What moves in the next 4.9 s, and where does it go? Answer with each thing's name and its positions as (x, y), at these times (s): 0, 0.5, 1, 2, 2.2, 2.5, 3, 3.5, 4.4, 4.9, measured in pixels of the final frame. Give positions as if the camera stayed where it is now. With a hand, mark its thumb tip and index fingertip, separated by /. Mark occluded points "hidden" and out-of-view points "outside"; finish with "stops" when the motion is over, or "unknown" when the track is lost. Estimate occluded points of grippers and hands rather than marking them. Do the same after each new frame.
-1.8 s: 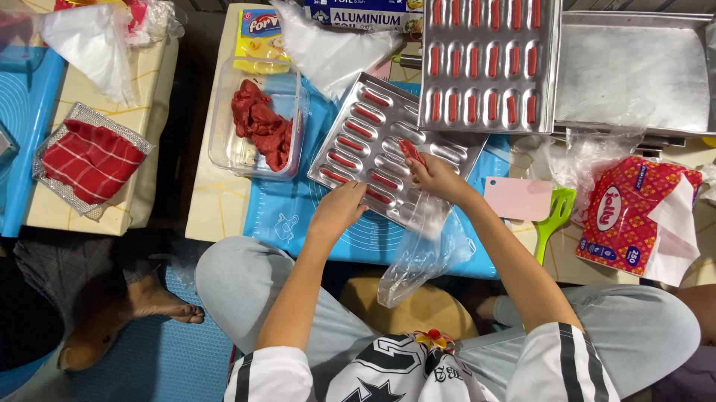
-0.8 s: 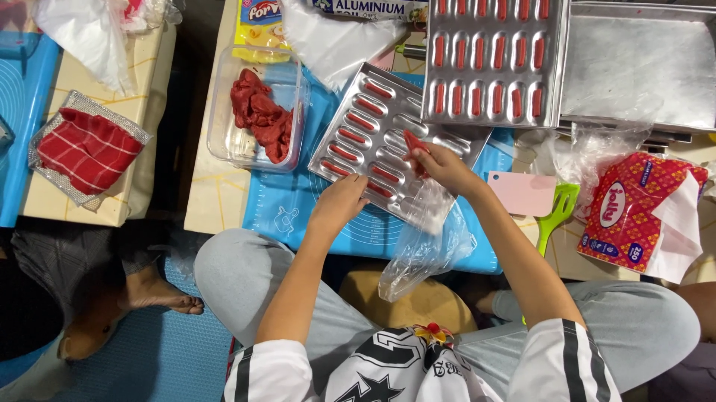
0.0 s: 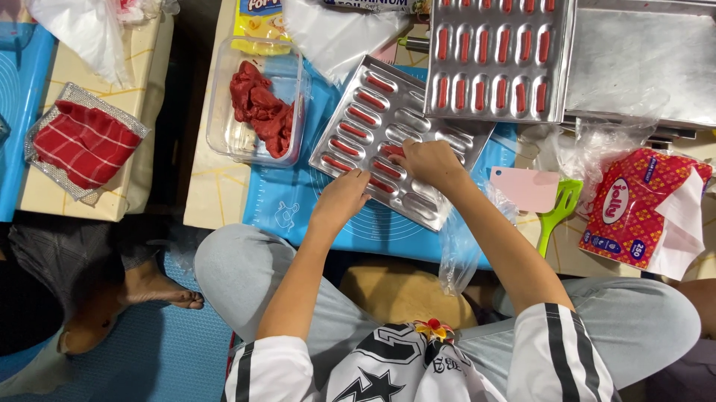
clear piping bag with red dough: (459, 221) (460, 220) (462, 221) (469, 223) (469, 223) (473, 224) (476, 224) (479, 226) (480, 216) (478, 208)
left hand: (366, 196)/(366, 181) (366, 196)/(366, 180) (366, 195)/(364, 181) (365, 195)/(362, 182) (365, 194)/(362, 182) (363, 195)/(362, 182) (364, 195)/(362, 183) (363, 195)/(361, 183) (362, 193)/(365, 182) (352, 201)/(359, 198)
right hand: (394, 156)/(415, 154) (395, 157)/(415, 156) (398, 159)/(416, 158) (403, 160)/(418, 161) (404, 159)/(420, 163) (405, 160)/(421, 164) (408, 161)/(422, 165) (411, 163)/(424, 167) (422, 167)/(430, 173) (415, 152)/(427, 157)

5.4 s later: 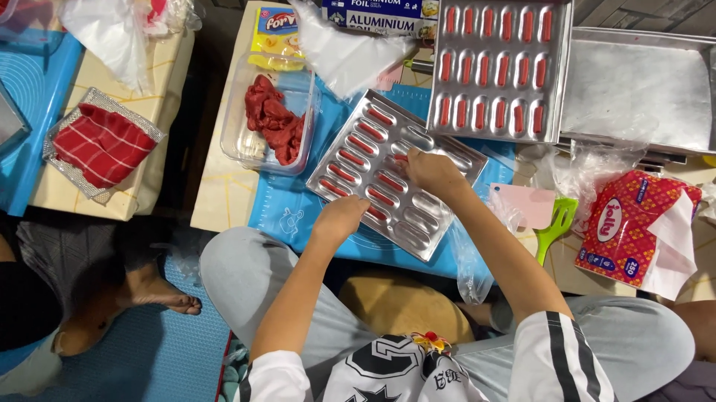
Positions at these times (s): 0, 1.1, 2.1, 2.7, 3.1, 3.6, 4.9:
clear piping bag with red dough: (465, 229) (466, 234) (470, 235) (474, 236) (476, 237) (481, 238) (490, 242)
left hand: (351, 212)/(365, 209) (359, 223)/(363, 212) stops
right hand: (404, 162)/(418, 160) (396, 166)/(411, 167) (401, 169)/(414, 170) (404, 169)/(417, 172) (408, 170)/(421, 174) (409, 172)/(423, 178) (458, 177)/(455, 183)

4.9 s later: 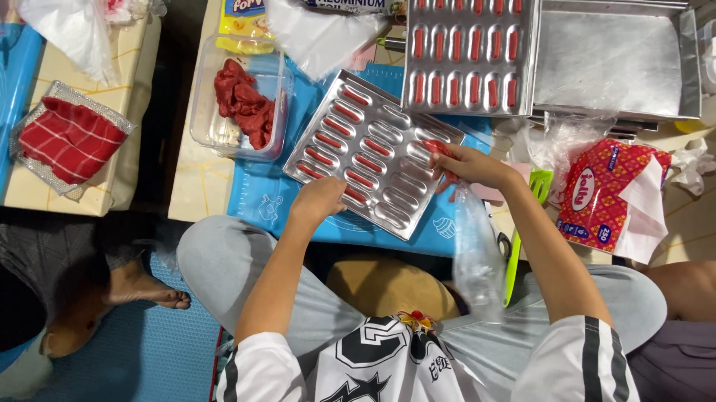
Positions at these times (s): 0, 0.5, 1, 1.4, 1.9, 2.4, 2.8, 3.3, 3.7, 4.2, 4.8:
clear piping bag with red dough: (470, 218) (421, 199) (455, 210) (450, 210) (445, 208) (437, 207) (434, 208) (418, 206) (415, 208) (425, 210) (450, 203)
right hand: (436, 154)/(433, 161) (440, 141)/(432, 141) (422, 155)/(422, 158) (415, 152)/(419, 169) (418, 148)/(421, 171) (427, 155)/(419, 165) (425, 157)/(408, 156) (422, 150)/(419, 159) (425, 160)/(415, 162) (424, 158)/(416, 166) (395, 142)/(413, 146)

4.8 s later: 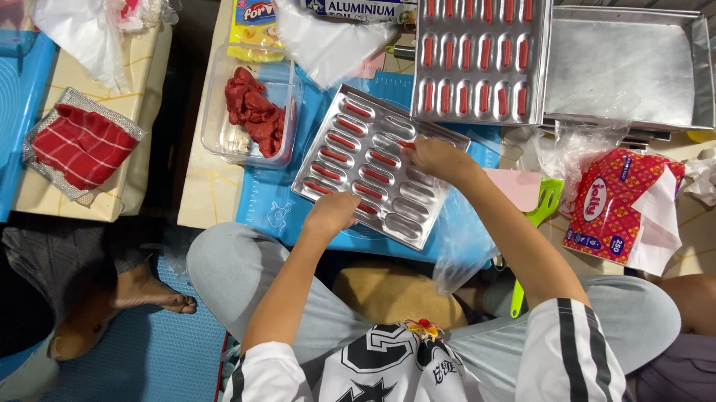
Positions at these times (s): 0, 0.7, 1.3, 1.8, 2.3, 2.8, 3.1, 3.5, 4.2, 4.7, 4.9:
clear piping bag with red dough: (459, 212) (461, 208) (461, 207) (462, 210) (465, 213) (465, 215) (466, 216) (467, 216) (469, 216) (503, 192) (498, 196)
right hand: (404, 151)/(422, 155) (387, 148)/(407, 149) (388, 147)/(405, 150) (391, 148)/(408, 152) (393, 147)/(408, 153) (397, 147)/(411, 154) (397, 148)/(411, 153) (399, 150)/(412, 155) (401, 151)/(414, 156) (406, 152)/(419, 159) (412, 158)/(427, 162)

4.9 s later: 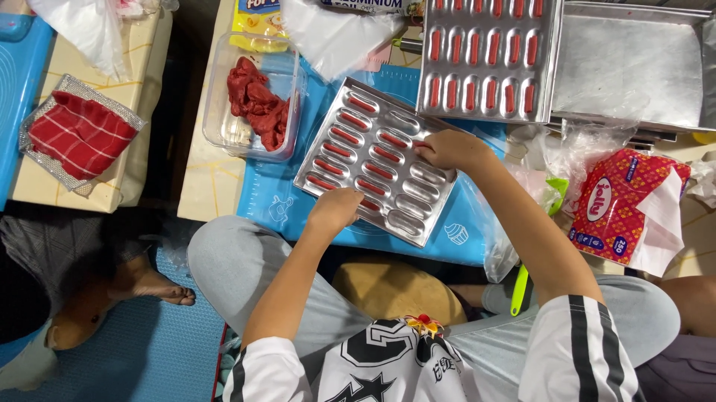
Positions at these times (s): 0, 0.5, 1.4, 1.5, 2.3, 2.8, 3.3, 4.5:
clear piping bag with red dough: (503, 195) (463, 196) (457, 196) (458, 196) (458, 197) (455, 198) (458, 199) (462, 202)
left hand: (353, 217)/(357, 200) (352, 217)/(355, 211) (345, 212)/(351, 220) stops
right hand: (417, 155)/(432, 159) (439, 148)/(444, 137) (412, 135)/(421, 137) (412, 132)/(420, 134) (401, 128)/(413, 130) (411, 130)/(416, 129) (407, 131)/(414, 124) (410, 133)/(415, 131)

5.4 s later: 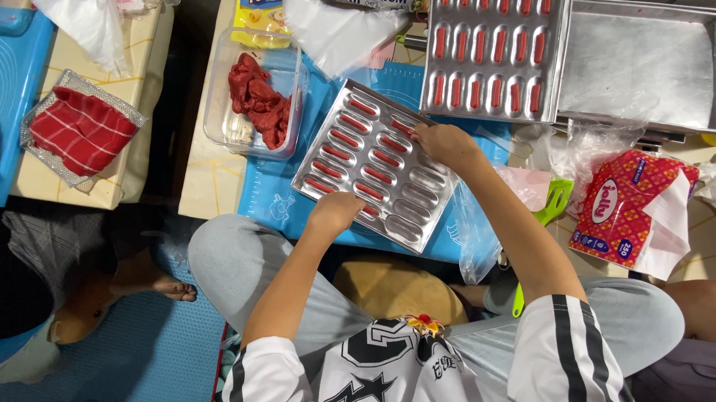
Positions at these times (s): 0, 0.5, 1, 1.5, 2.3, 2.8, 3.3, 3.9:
clear piping bag with red dough: (471, 203) (474, 204) (510, 192) (461, 224) (457, 279) (498, 279) (455, 205) (453, 198)
metal mold tray with oval cavities: (383, 163) (383, 163) (384, 164) (388, 159) (401, 144) (388, 140) stops
left hand: (345, 211)/(352, 217) (349, 217)/(350, 217) (356, 223)/(351, 217) (359, 216)/(363, 202) (364, 186)/(363, 175) (368, 185)/(366, 180) (379, 204)/(380, 195) (383, 201)/(384, 192)
right hand: (417, 134)/(424, 139) (421, 136)/(428, 141) (417, 137)/(430, 146) (442, 174)/(435, 177) (497, 228)/(491, 199) (514, 215)/(502, 190) (488, 157)/(494, 124) (474, 177)/(470, 155)

